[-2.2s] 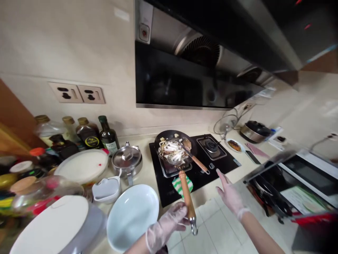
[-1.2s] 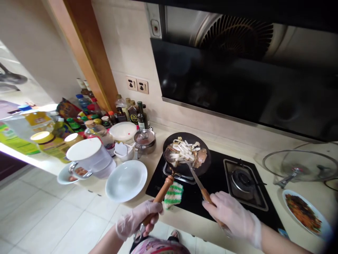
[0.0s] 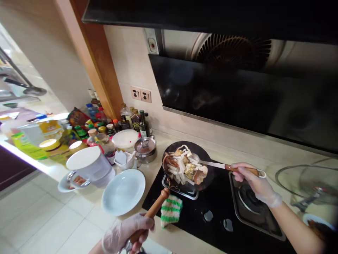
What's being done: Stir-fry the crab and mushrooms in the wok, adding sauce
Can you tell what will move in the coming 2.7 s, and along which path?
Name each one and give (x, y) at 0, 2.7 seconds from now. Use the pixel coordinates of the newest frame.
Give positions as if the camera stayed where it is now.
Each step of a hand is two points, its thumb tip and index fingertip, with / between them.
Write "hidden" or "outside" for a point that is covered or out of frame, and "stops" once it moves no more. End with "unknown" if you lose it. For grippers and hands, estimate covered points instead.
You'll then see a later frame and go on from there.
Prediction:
metal spatula with wooden handle: (219, 166) (212, 171)
right hand: (238, 167)/(235, 166) (231, 177)/(228, 175)

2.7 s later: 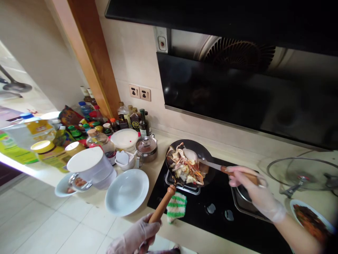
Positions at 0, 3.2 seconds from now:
metal spatula with wooden handle: (217, 167) (143, 155)
right hand: (236, 171)/(232, 169) (108, 163)/(111, 162)

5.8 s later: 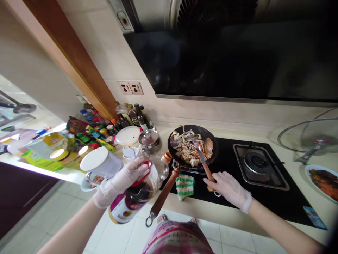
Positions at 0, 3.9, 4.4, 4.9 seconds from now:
metal spatula with wooden handle: (203, 161) hidden hidden (231, 153)
large sauce bottle with red handle and purple label: (136, 193) hidden (134, 185) (133, 194)

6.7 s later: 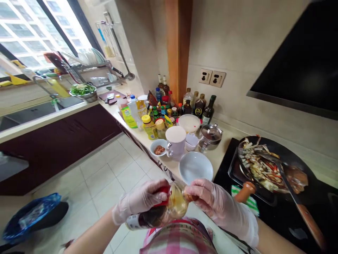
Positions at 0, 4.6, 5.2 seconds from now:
metal spatula with wooden handle: (293, 194) outside outside
large sauce bottle with red handle and purple label: (157, 208) (215, 124) (215, 124)
crab pieces and mushrooms: (267, 169) (272, 162) (275, 164)
right hand: (196, 198)/(187, 195) outside outside

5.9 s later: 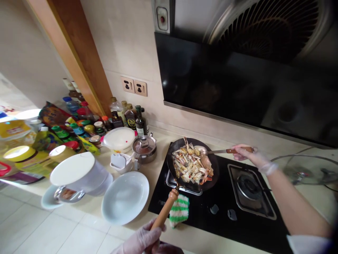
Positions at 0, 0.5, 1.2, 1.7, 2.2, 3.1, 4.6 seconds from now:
metal spatula with wooden handle: (222, 151) (228, 168) (228, 165) (233, 167) (230, 166) (223, 164) (214, 166)
right hand: (231, 151)/(232, 150) (249, 186)/(244, 179) (239, 163)/(238, 163) (254, 173)/(249, 171) unknown

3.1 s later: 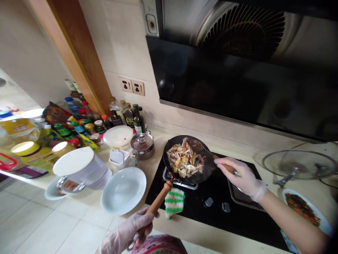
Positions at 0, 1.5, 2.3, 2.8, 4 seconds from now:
metal spatula with wooden handle: (214, 157) (205, 158) (208, 155) (226, 164) (220, 161)
right hand: (218, 167)/(213, 163) (210, 150)/(210, 155) (216, 169)/(210, 165) (244, 170)/(242, 168) (238, 166)/(238, 165)

